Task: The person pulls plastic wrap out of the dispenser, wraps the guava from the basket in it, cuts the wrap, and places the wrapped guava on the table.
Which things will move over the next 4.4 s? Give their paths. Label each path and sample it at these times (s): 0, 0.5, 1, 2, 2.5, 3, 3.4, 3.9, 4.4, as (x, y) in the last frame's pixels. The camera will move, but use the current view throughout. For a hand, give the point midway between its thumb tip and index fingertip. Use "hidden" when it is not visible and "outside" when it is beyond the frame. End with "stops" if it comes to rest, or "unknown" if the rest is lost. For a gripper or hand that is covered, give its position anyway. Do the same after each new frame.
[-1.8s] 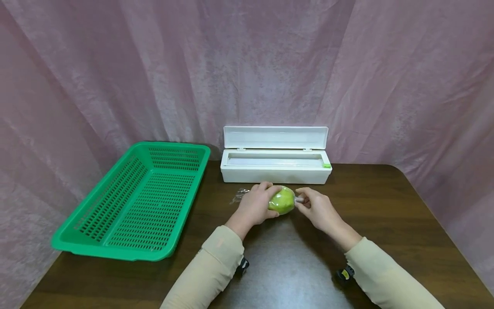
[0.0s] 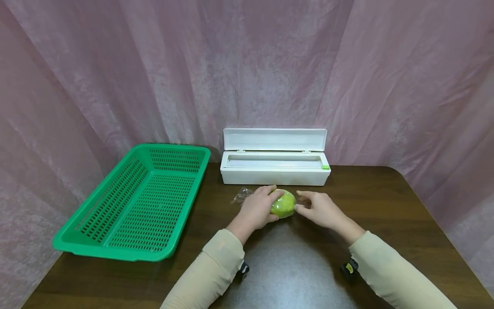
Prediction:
left hand: (279, 203) (274, 201) (264, 200) (254, 200) (253, 203) (252, 196) (253, 195) (255, 200) (254, 201)
right hand: (291, 200) (279, 203) (275, 202) stops

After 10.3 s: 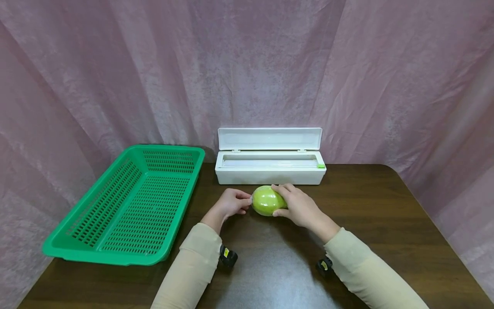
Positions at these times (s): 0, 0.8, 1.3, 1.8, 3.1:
left hand: (250, 199) (250, 199) (250, 202) (250, 199) (257, 191)

